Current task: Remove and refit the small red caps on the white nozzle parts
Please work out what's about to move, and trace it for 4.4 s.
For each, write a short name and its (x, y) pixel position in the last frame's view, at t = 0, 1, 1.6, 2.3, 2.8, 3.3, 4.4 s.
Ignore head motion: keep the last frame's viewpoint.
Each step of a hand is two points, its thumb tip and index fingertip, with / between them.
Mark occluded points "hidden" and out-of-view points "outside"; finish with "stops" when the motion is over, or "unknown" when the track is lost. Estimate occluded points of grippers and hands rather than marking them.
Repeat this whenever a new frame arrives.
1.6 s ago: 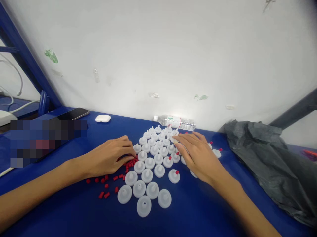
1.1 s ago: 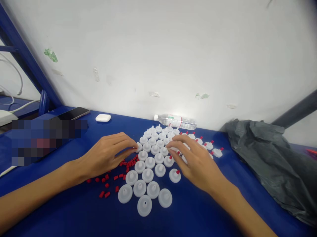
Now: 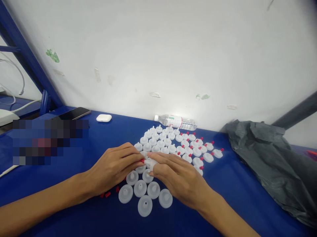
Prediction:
white plastic nozzle part: (151, 165) (161, 154) (178, 138) (181, 138) hidden hidden hidden
small red cap: (143, 161) (153, 152) (180, 133) hidden hidden hidden hidden
white plastic nozzle part: hidden hidden hidden hidden hidden (166, 143) (145, 154)
small red cap: hidden hidden hidden hidden hidden (135, 148) (138, 154)
left hand: (140, 164)/(146, 162) (135, 155)/(140, 157) (138, 157)/(139, 158) (138, 158)/(137, 160) (135, 157)/(133, 160) (136, 149)/(136, 150) (139, 157)/(142, 157)
right hand: (158, 171)/(153, 174) (172, 162)/(155, 159) (182, 144)/(175, 136) (185, 138)/(177, 135) (180, 128)/(176, 135) (169, 146)/(163, 141) (157, 163)/(144, 158)

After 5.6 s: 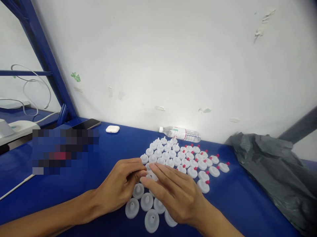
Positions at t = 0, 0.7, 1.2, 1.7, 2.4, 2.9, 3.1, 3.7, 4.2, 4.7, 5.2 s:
white plastic nozzle part: (151, 175) (195, 141) hidden hidden hidden hidden hidden hidden hidden hidden hidden
white plastic nozzle part: hidden hidden hidden hidden hidden (169, 154) (169, 159) (169, 160) (169, 162) (168, 160) (157, 169)
left hand: (146, 170)/(139, 185) (143, 165)/(144, 169) (144, 171)/(145, 174) (144, 173)/(145, 176) (143, 175)/(149, 177) (144, 174)/(147, 177) (145, 173)/(146, 176) (144, 172)/(145, 175) (143, 173)/(144, 175) (144, 169)/(145, 168) (143, 171)/(146, 170)
right hand: (162, 187)/(144, 180) (193, 144)/(187, 138) (190, 148)/(185, 142) (182, 151)/(176, 146) (180, 152)/(171, 147) (173, 158)/(166, 152) (170, 163)/(166, 156) (170, 163)/(165, 161) (170, 163)/(165, 162) (170, 163)/(163, 157) (160, 174)/(153, 167)

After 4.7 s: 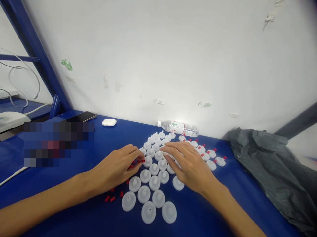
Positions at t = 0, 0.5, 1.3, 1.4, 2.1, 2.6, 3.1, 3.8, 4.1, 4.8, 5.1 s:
white plastic nozzle part: (166, 154) (155, 163) (150, 163) (150, 161) (154, 153) (159, 156) (161, 154) (180, 142) (183, 139) (185, 138) (187, 138)
small red cap: (143, 161) (143, 160) (143, 159) (143, 159) hidden hidden hidden hidden hidden hidden (179, 134)
left hand: (141, 163)/(143, 162) (140, 165)/(143, 163) (143, 165)/(143, 165) (144, 164)/(145, 162) (144, 161)/(151, 151) (144, 160)/(152, 152) (143, 160)/(150, 158) (144, 160)/(148, 158) (143, 161)/(149, 159) (142, 161)/(148, 156) (142, 160)/(146, 157)
right hand: (168, 157)/(161, 151) (158, 168)/(151, 161) (153, 168)/(144, 165) (155, 167)/(145, 165) (160, 164)/(147, 154) (162, 160)/(155, 146) (167, 158)/(158, 144) (178, 145)/(172, 135) (185, 137)/(182, 138) (182, 137)/(182, 132) (184, 136)/(182, 134)

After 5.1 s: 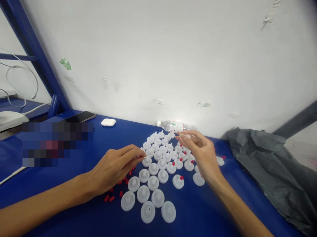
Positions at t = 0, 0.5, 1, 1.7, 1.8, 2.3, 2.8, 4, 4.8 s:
white plastic nozzle part: hidden hidden hidden hidden hidden (172, 136) (154, 147) (144, 156) (210, 133)
small red cap: hidden hidden hidden hidden hidden hidden hidden (137, 156) (212, 135)
left hand: (141, 160)/(145, 157) (138, 160)/(146, 156) (139, 161)/(146, 157) (136, 153)/(143, 150) (137, 155)/(143, 152) (138, 156)/(145, 154) (136, 153)/(143, 148) (133, 156)/(137, 161) (133, 148)/(137, 150)
right hand: (182, 136)/(181, 133) (181, 138)/(179, 136) (180, 141)/(175, 136) (173, 129)/(174, 132) (177, 128)/(176, 128) (174, 132)/(172, 138) (158, 151)/(149, 145) (154, 163)/(142, 166) (207, 129)/(201, 125)

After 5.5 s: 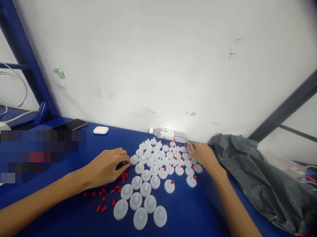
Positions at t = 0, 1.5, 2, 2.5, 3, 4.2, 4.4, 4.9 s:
white plastic nozzle part: hidden (166, 142) (144, 159) (139, 159) (139, 162) (171, 143) (169, 140) hidden
left hand: (128, 163)/(130, 166) (131, 156)/(135, 152) (130, 159)/(138, 154) (133, 161)/(138, 156) (129, 165)/(133, 172) (131, 160)/(134, 165) stops
right hand: (189, 142)/(190, 148) (164, 144)/(161, 139) (145, 163)/(140, 156) (144, 166)/(136, 162) (146, 167)/(132, 167) (172, 144)/(169, 133) (170, 147)/(170, 136) (170, 146)/(168, 138)

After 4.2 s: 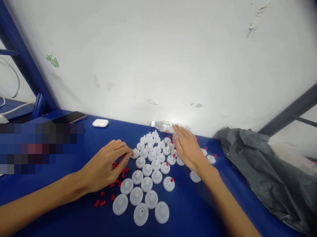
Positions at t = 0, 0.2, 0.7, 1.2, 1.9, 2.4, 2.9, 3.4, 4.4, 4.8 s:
white plastic nozzle part: hidden hidden hidden hidden hidden hidden (159, 145) (168, 137) (143, 154) (141, 158)
left hand: (130, 154)/(134, 159) (131, 155)/(135, 160) (131, 155)/(134, 161) (130, 164)/(130, 167) (130, 165)/(130, 168) (131, 168)/(126, 168) (132, 165)/(128, 168) (125, 156)/(121, 163) (130, 158)/(131, 157) (132, 160)/(134, 156)
right hand: (175, 137)/(172, 126) (173, 140)/(172, 129) (173, 139)/(170, 131) (157, 150)/(155, 148) (160, 147)/(156, 147) (158, 148)/(155, 151) (160, 146)/(157, 145) (168, 139)/(163, 133) (151, 158)/(139, 150) (145, 162)/(136, 154)

